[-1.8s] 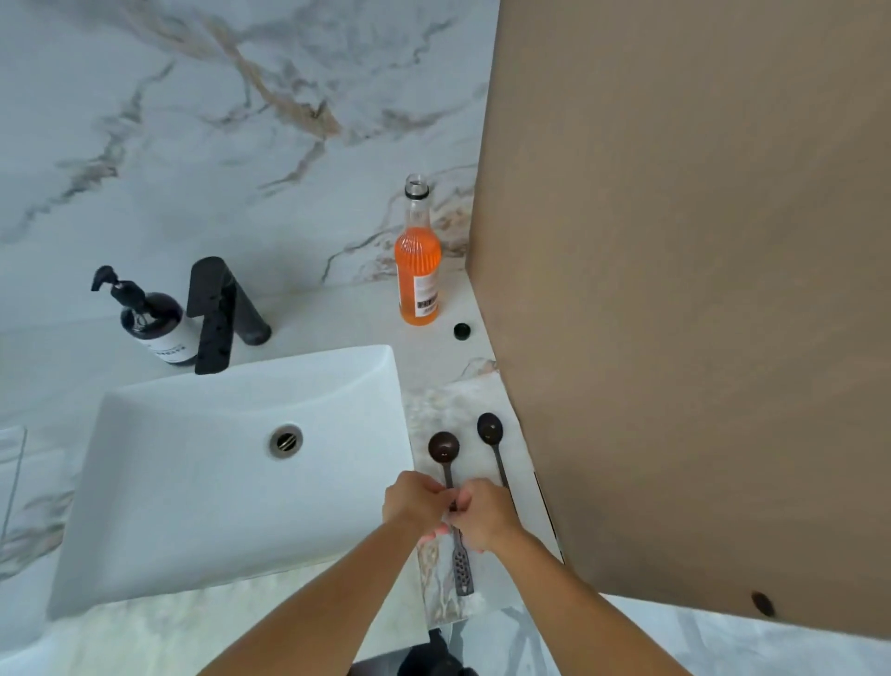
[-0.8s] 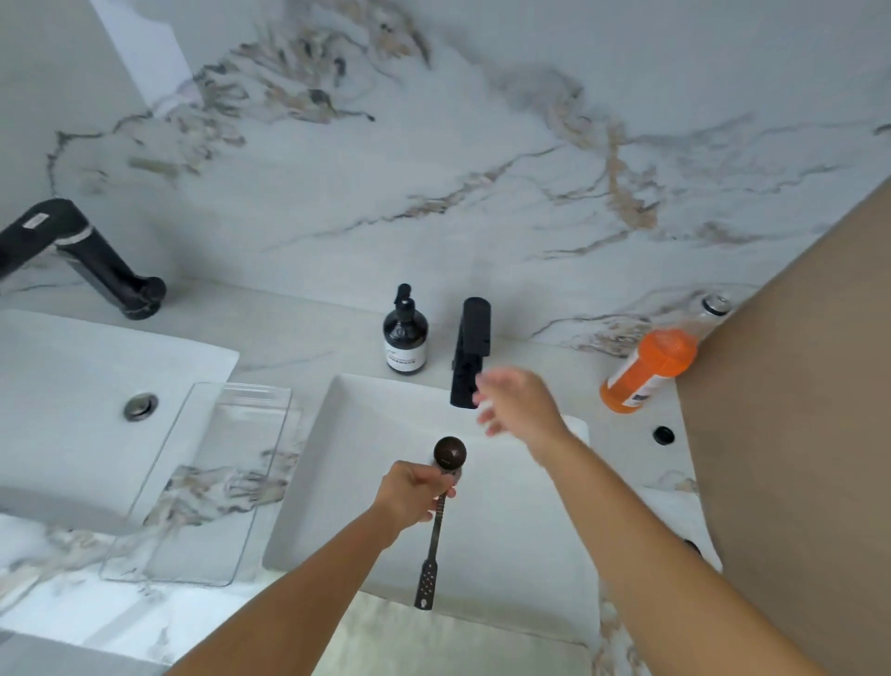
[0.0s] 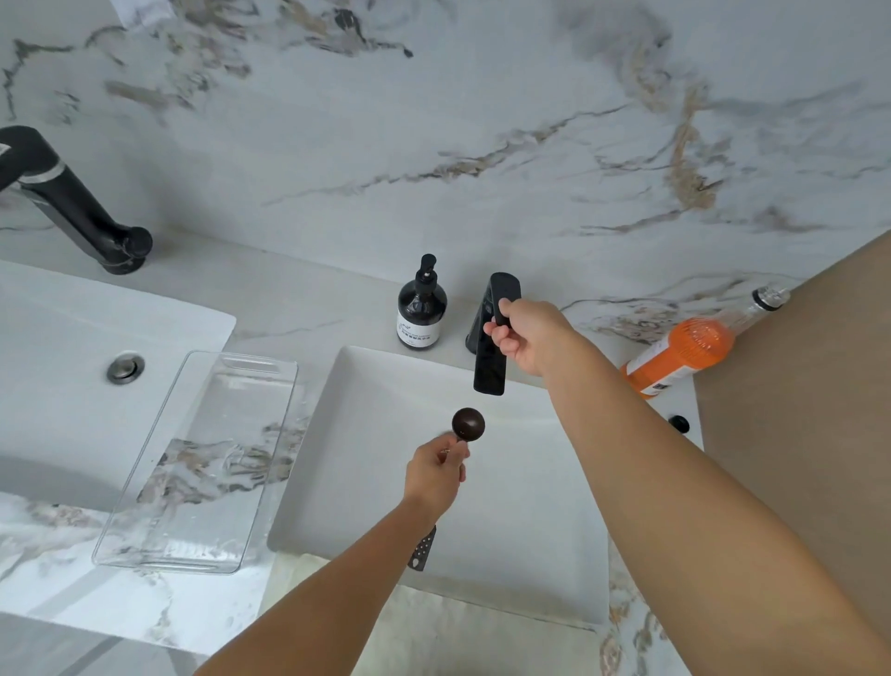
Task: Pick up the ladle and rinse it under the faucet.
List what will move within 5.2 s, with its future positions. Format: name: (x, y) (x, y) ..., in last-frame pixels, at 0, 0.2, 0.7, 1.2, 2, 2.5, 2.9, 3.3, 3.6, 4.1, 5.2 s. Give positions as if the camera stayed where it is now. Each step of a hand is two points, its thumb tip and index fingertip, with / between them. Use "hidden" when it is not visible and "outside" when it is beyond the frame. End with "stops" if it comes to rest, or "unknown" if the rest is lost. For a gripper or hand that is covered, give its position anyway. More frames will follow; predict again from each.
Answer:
dark ladle with perforated flat handle: (443, 488) (444, 483) (447, 472) (446, 459) (461, 475) (456, 464) (452, 434) (454, 434) (462, 462) (458, 464) (485, 476)
left hand: (459, 448)/(466, 464) (462, 442)/(469, 458) (464, 426)/(470, 445) (465, 415)/(473, 432) (474, 428)/(484, 439) (481, 412)/(489, 440) (452, 432)/(465, 425) (462, 423)/(467, 445) (473, 415)/(494, 434) (472, 437)/(483, 448) (489, 452)/(505, 467)
right hand: (502, 311)/(496, 315) (503, 312)/(500, 313) (535, 335)/(522, 345) (471, 409)/(466, 404) (481, 406)/(478, 412) (481, 400)/(480, 397) (473, 410)/(469, 396) (481, 392)/(480, 396) (482, 394)/(472, 395) (482, 402)/(471, 403) (509, 427)/(497, 404)

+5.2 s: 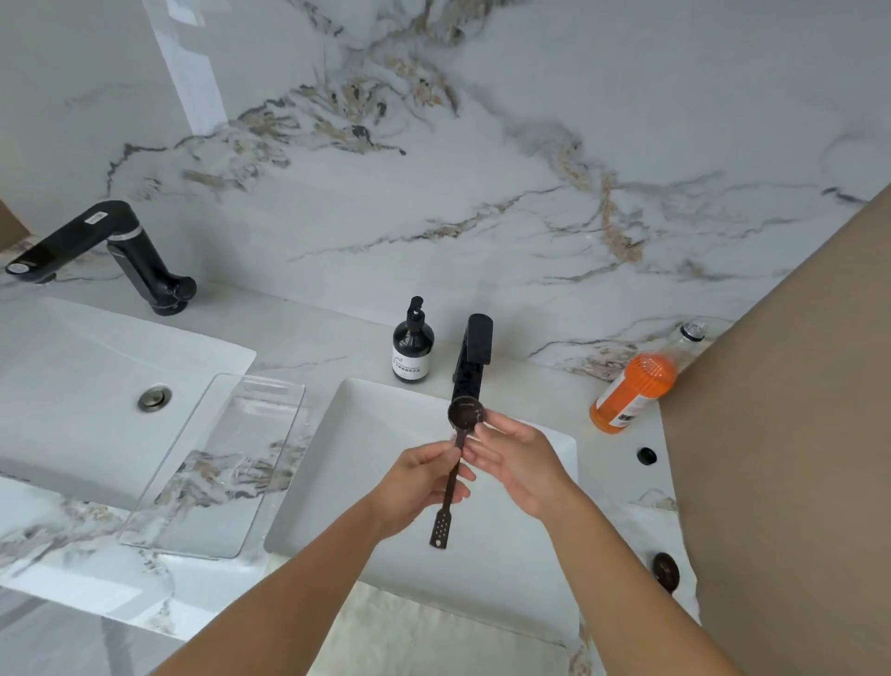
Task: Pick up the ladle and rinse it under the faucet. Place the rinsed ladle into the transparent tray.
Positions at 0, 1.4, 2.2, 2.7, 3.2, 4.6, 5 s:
dark ladle with perforated flat handle: (454, 471) (544, 405) (375, 372) (215, 441) (221, 461) (241, 458) (241, 458)
left hand: (459, 452)/(472, 465) (535, 399)/(529, 415) (377, 370)/(390, 365) (232, 418)/(227, 432) (221, 448)/(215, 445) (480, 502)/(483, 512) (640, 597)/(638, 610)
right hand: (475, 430)/(467, 412) (503, 432)/(511, 452) (351, 402)/(338, 399) (201, 462)/(212, 481) (219, 485)/(233, 484) (547, 477)/(529, 473) (703, 604)/(678, 601)

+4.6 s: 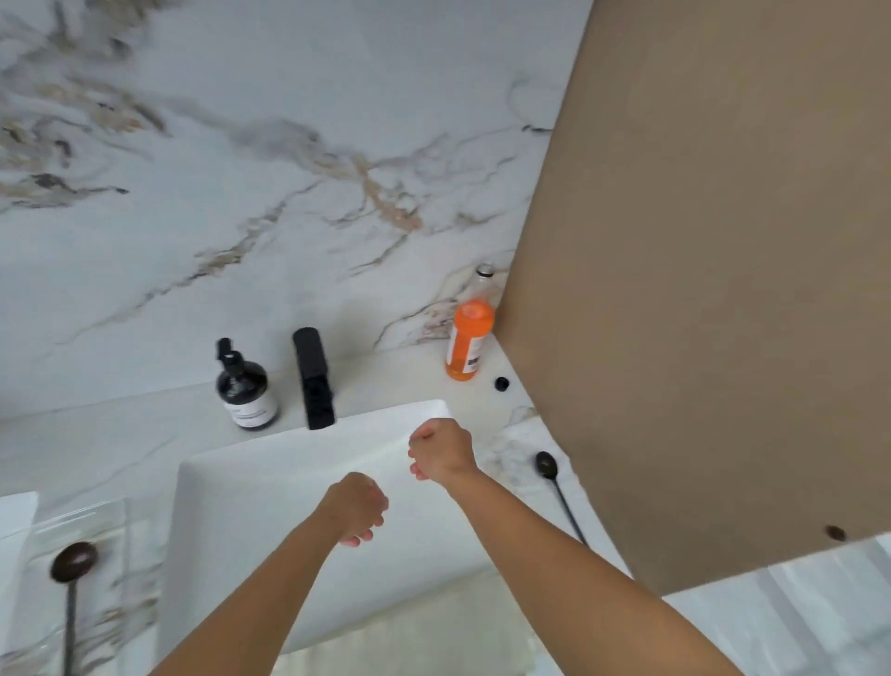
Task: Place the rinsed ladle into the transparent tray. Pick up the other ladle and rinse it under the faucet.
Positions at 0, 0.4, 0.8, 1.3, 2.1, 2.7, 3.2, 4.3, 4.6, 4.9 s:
dark ladle with small round handle tip: (568, 512) (568, 512) (575, 515) (561, 512) (323, 539) (342, 524) (346, 515) (322, 505) (320, 505) (332, 509)
left hand: (376, 503)/(383, 510) (535, 498)/(538, 509) (570, 484)/(558, 496) (549, 491)/(548, 487) (321, 504)/(327, 505) (338, 488)/(345, 491) (339, 479)/(346, 483) (324, 456)/(338, 471) (322, 445)/(337, 464) (329, 456)/(332, 463)
right hand: (424, 447)/(407, 451) (576, 475)/(561, 483) (596, 529)/(589, 529) (565, 536)/(576, 543) (346, 437)/(345, 449) (318, 369)/(315, 377) (318, 358)/(311, 361) (336, 447)/(335, 457) (327, 444)/(322, 448) (324, 453)/(328, 454)

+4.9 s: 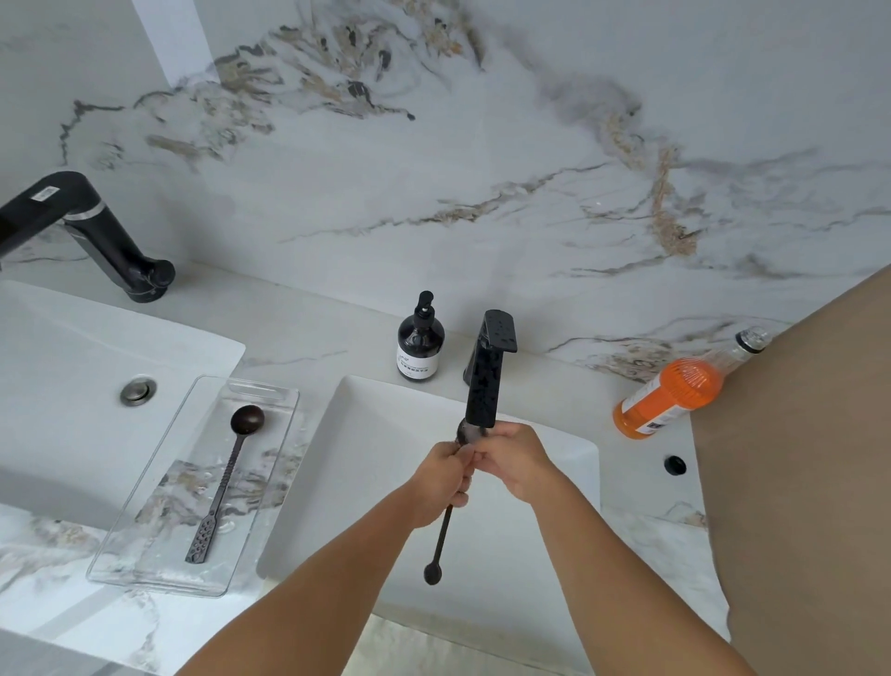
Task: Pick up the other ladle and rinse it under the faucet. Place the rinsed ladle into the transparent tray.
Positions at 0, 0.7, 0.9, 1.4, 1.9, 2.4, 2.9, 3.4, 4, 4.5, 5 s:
dark ladle with small round handle tip: (450, 505) (449, 494) (459, 492) (462, 504) (462, 531) (473, 491) (550, 398) (576, 423) (285, 454) (237, 484) (246, 491)
left hand: (468, 451)/(470, 463) (463, 457)/(475, 483) (466, 463)/(475, 474) (464, 472)/(474, 479) (466, 492)/(475, 501) (489, 480)/(499, 471) (544, 442)/(561, 446) (567, 463)/(562, 467) (298, 494)/(290, 500) (217, 518)/(221, 525) (220, 527)/(213, 523)
right hand: (465, 445)/(467, 447) (473, 440)/(468, 426) (476, 449)/(467, 434) (516, 369)/(490, 349) (495, 472)/(487, 478) (491, 421)/(472, 413) (542, 404)/(538, 384) (563, 443)/(568, 427) (269, 467)/(274, 464) (253, 465)/(235, 472) (251, 474)/(250, 470)

